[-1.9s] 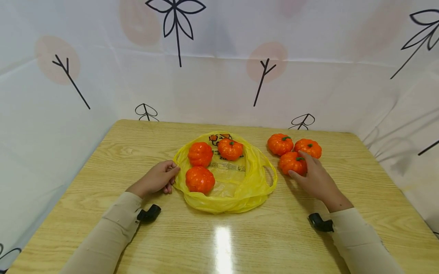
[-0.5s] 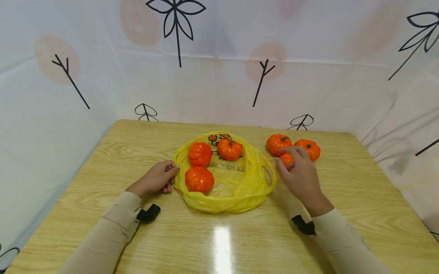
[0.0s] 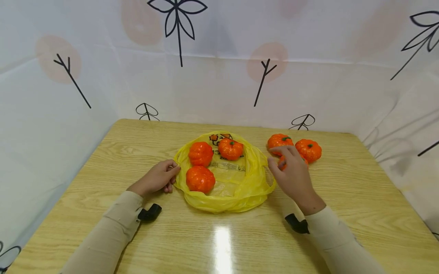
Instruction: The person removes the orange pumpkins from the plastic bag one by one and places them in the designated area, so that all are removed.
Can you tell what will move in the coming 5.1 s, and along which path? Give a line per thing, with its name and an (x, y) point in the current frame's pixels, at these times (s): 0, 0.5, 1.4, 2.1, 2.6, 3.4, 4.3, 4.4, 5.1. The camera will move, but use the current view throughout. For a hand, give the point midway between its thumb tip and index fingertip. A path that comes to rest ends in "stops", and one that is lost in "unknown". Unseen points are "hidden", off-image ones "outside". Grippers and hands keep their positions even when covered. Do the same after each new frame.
right hand: (276, 155) (265, 154) (244, 158) (225, 168) (212, 175) (201, 183) (206, 182) (207, 181) (211, 176)

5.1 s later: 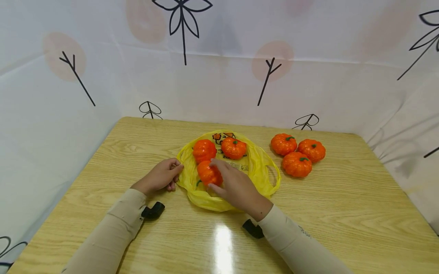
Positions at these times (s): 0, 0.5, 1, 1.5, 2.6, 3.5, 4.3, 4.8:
small orange pumpkin: (211, 174) (213, 173) (218, 175) (222, 177) (229, 181) (233, 184) (251, 173) (260, 166)
right hand: (214, 175) (214, 174) (220, 175) (224, 177) (232, 182) (233, 184) (253, 173) (262, 167)

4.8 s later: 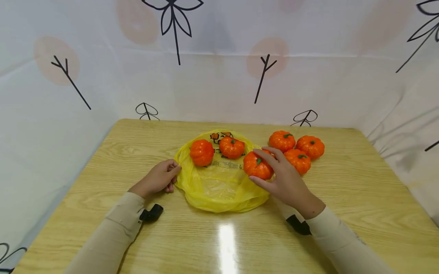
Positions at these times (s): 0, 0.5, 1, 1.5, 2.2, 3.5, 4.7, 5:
small orange pumpkin: (258, 165) (265, 159) (274, 153) (288, 147) (312, 138) (338, 150) (327, 159) (327, 159)
right hand: (259, 166) (265, 160) (274, 151) (285, 146) (314, 132) (346, 142) (334, 152) (334, 151)

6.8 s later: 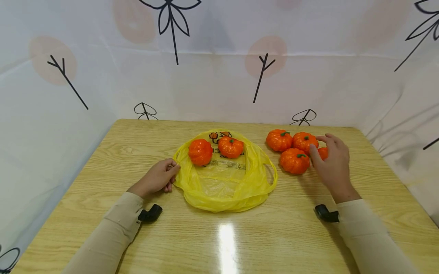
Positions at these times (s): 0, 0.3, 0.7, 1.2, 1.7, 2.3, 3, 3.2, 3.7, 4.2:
right hand: (322, 141) (309, 144) (298, 147) (287, 146) (277, 145) (264, 141) (250, 139) (245, 139) (236, 138) (236, 144)

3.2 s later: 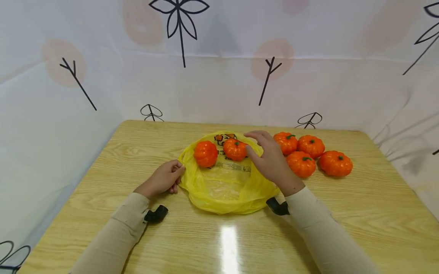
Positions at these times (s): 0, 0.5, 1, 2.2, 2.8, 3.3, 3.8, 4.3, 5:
small orange pumpkin: (236, 150) (236, 150) (236, 149) (234, 153) (234, 155) (238, 157) (243, 159) (248, 157) (258, 156)
right hand: (251, 141) (242, 140) (241, 146) (242, 152) (240, 157) (245, 158) (248, 160) (253, 161) (265, 160)

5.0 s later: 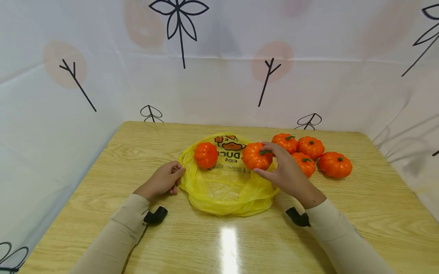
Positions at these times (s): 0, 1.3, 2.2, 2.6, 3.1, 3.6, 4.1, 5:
small orange pumpkin: (257, 157) (279, 160) (283, 162) (284, 163) (286, 163) stops
small orange pumpkin: (300, 165) (300, 165) (300, 165) (307, 163) (312, 162) (315, 161) stops
right hand: (265, 161) (285, 162) (288, 161) (288, 162) (290, 164) stops

